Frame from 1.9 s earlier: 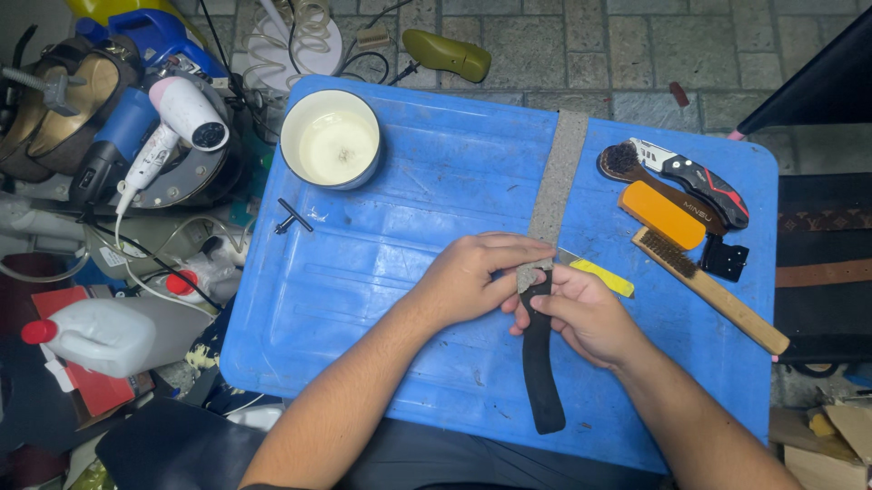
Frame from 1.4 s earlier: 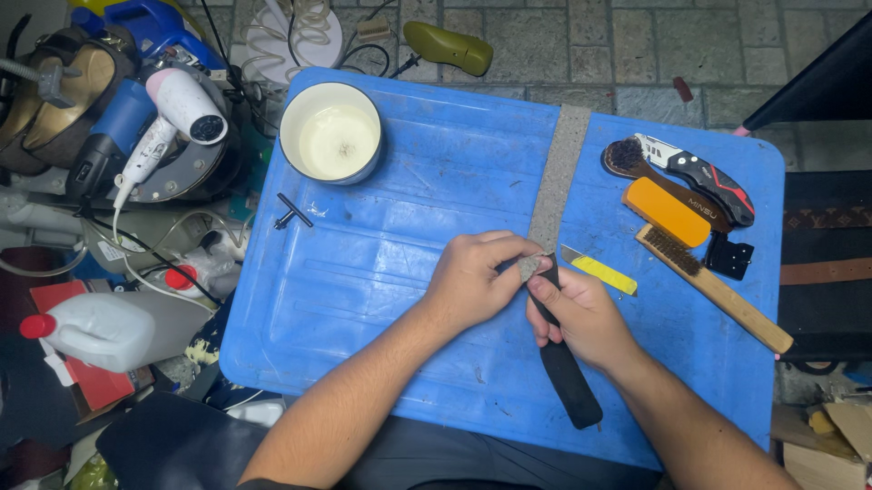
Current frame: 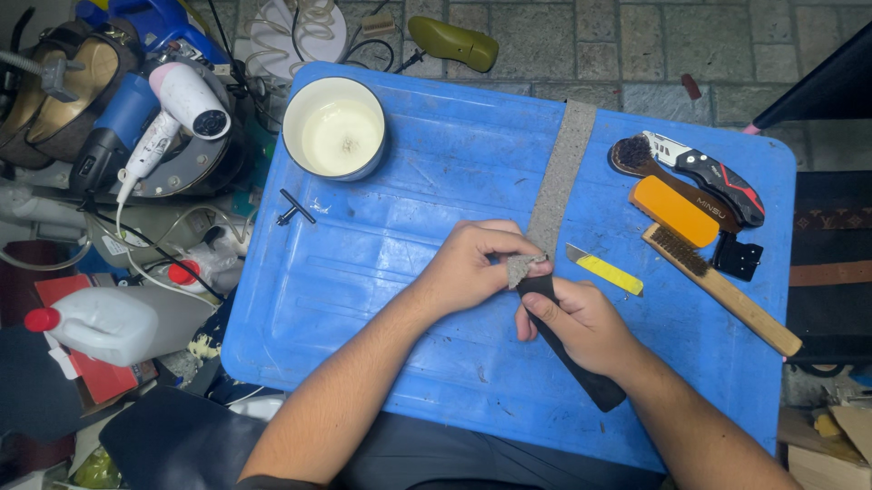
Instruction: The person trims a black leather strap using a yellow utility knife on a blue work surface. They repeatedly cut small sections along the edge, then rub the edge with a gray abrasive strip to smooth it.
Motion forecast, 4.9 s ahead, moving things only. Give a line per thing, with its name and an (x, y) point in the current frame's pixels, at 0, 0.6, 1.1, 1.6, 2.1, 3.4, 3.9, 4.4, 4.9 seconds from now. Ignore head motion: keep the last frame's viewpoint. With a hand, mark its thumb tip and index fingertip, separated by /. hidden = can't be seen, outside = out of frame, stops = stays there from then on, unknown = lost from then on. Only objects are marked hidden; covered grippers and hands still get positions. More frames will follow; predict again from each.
black leather strap with gray backing: (535, 283) (538, 279) (537, 284) (534, 286) (542, 296) (536, 284) (543, 236) (538, 259) (530, 266)
left hand: (539, 270)/(546, 258) (546, 259)/(544, 255) (544, 260)/(545, 264) (541, 261)/(544, 268) (539, 283)/(559, 254) (539, 282)/(552, 253) (535, 253)/(546, 238) (540, 245)/(545, 247) (531, 245)/(539, 249)
right hand: (528, 298)/(519, 320) (534, 288)/(519, 292) (534, 297)/(517, 291) (533, 303)/(517, 296) (545, 269)/(520, 286) (545, 276)/(519, 262) (536, 267)/(524, 265) (532, 271)/(530, 289) (525, 283)/(525, 294)

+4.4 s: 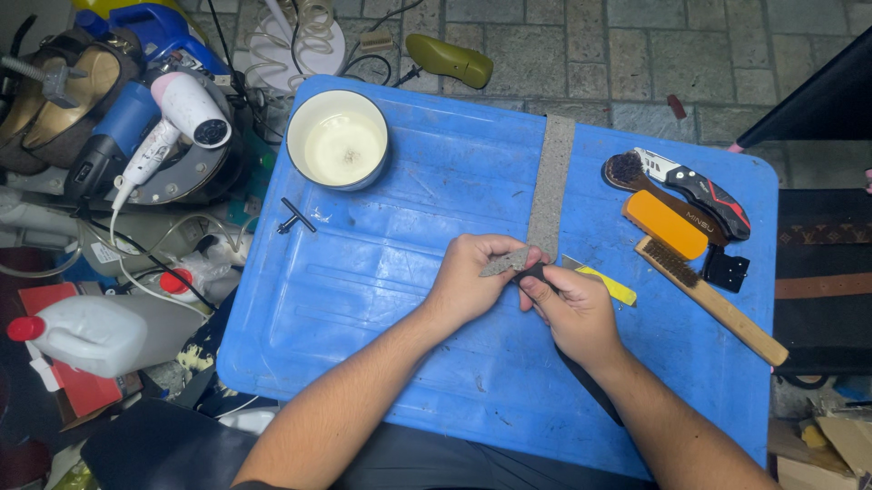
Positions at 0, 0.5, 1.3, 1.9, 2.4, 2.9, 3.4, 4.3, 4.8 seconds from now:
black leather strap with gray backing: (533, 272) (525, 279) (551, 286) (542, 278) (540, 291) (559, 275) (548, 289) (536, 306) (555, 289)
left hand: (535, 259)/(540, 260) (526, 258)/(533, 263) (544, 291)/(561, 261) (541, 267)/(545, 257) (533, 271)/(539, 271) (527, 268)/(532, 235) (543, 282)/(550, 263) (526, 292)/(536, 287) (548, 278)/(545, 270)
right hand: (527, 284)/(525, 302) (521, 295)/(520, 306) (539, 292)/(528, 279) (541, 288)/(524, 301) (541, 310)/(529, 321) (547, 282)/(537, 285) (537, 305)/(533, 291) (540, 325)/(523, 328) (565, 296)/(560, 272)

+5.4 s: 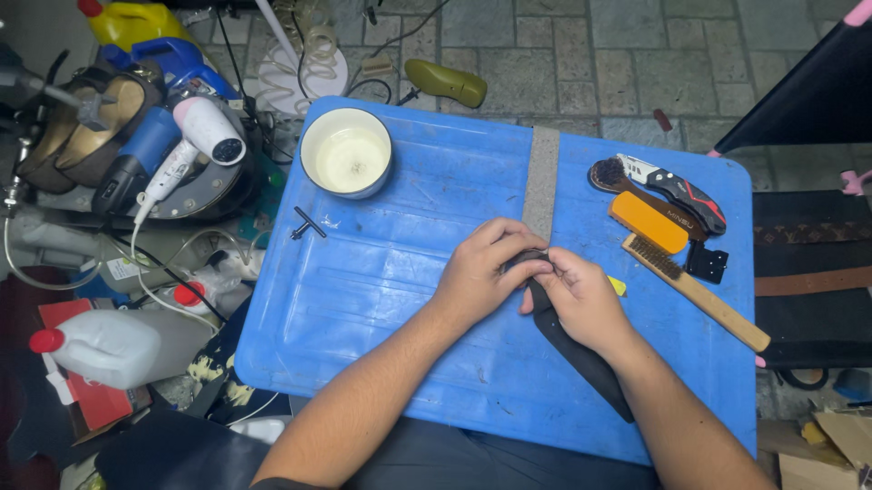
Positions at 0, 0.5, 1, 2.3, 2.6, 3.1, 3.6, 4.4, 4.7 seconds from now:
black leather strap with gray backing: (537, 279) (529, 269) (530, 275) (539, 265) (531, 263) (522, 276) (531, 272) (521, 271) (520, 274)
left hand: (541, 266)/(539, 244) (528, 256)/(525, 247) (526, 259)/(524, 257) (529, 264)/(535, 244) (520, 252)/(523, 244) (515, 254)/(525, 258) (525, 261)/(524, 251) (519, 255)/(524, 250) (517, 254)/(520, 251)
right hand: (536, 271)/(522, 272) (534, 271)/(523, 275) (539, 283)/(529, 290) (527, 278)/(515, 278) (525, 277)/(508, 268) (522, 297)/(506, 291) (529, 273)/(516, 282) (522, 284)/(504, 282) (522, 290)/(504, 290)

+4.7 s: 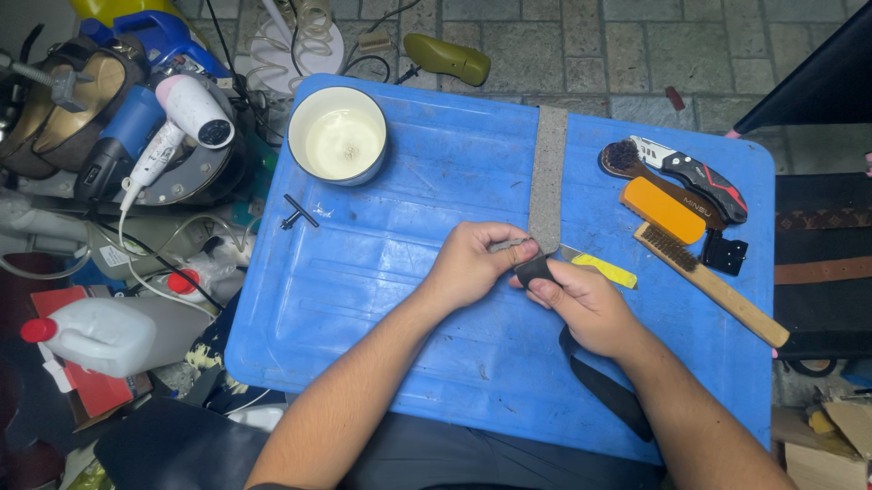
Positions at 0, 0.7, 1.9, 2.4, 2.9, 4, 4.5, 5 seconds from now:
left hand: (532, 249)/(534, 246) (533, 266)/(542, 252) (545, 314)/(546, 256) outside outside/(491, 443) (533, 438)/(554, 301) (545, 311)/(567, 256) (547, 271)/(549, 256)
right hand: (536, 286)/(517, 285) (536, 283)/(524, 275) (540, 269)/(524, 270) (530, 282)/(512, 274) (531, 280)/(521, 255) (541, 276)/(520, 266) (559, 271)/(536, 275) (547, 281)/(527, 269)

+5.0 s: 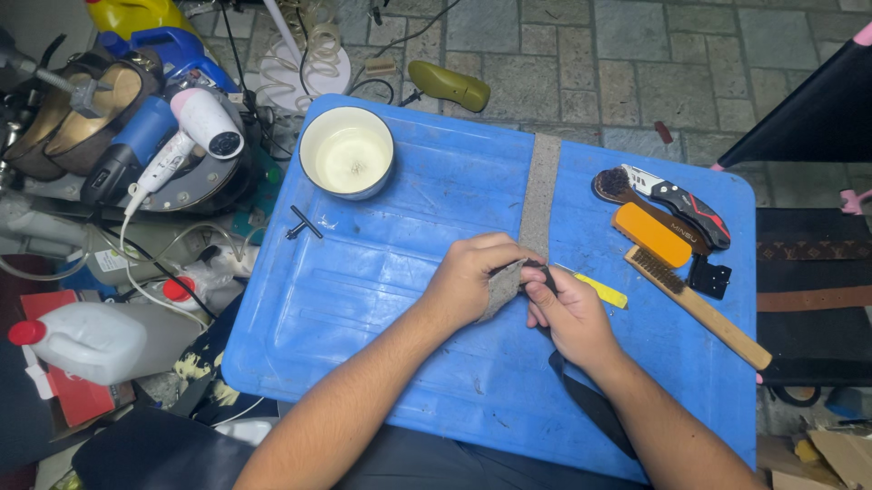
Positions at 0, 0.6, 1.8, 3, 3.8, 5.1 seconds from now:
yellow utility knife: (599, 290) (599, 290) (599, 290) (578, 243) (588, 256) (588, 256)
left hand: (535, 275)/(537, 261) (525, 264)/(530, 268) (508, 266)/(526, 243) (521, 263)/(530, 249) (527, 276)/(532, 252) (524, 264)/(529, 258)
right hand: (534, 287)/(516, 276) (529, 293)/(513, 302) (541, 278)/(545, 267) (585, 262)/(577, 257) (535, 278)/(533, 285) (523, 287)/(507, 292)

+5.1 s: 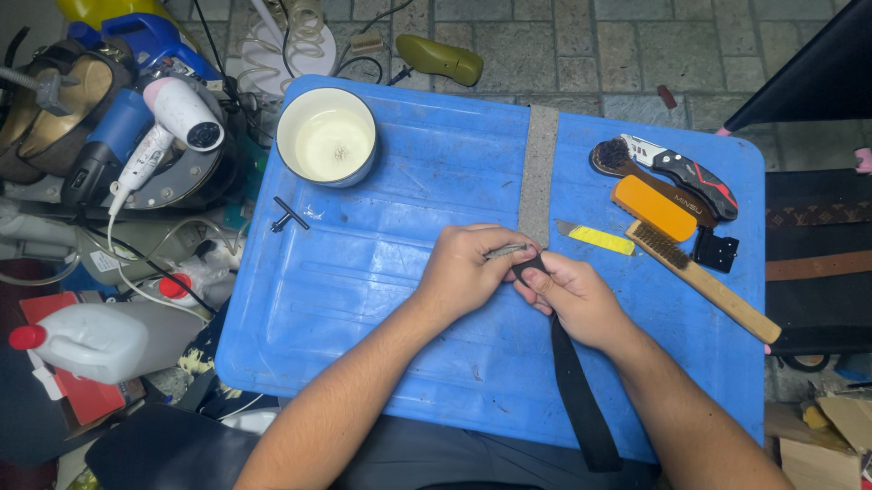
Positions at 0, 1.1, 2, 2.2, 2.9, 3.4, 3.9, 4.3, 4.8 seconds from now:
left hand: (529, 252)/(534, 245) (525, 260)/(538, 246) (534, 264)/(526, 244) (527, 274)/(523, 234) (525, 251)/(530, 246) (519, 253)/(524, 254) (521, 255)/(527, 258) (528, 267)/(526, 245) (529, 258)/(521, 252)
right hand: (529, 275)/(512, 279) (527, 275)/(509, 290) (531, 271)/(516, 278) (534, 285)/(518, 279) (529, 273)/(517, 290) (526, 286)/(503, 292) (523, 297)/(496, 295) (525, 291)/(500, 277) (522, 282)/(503, 299)

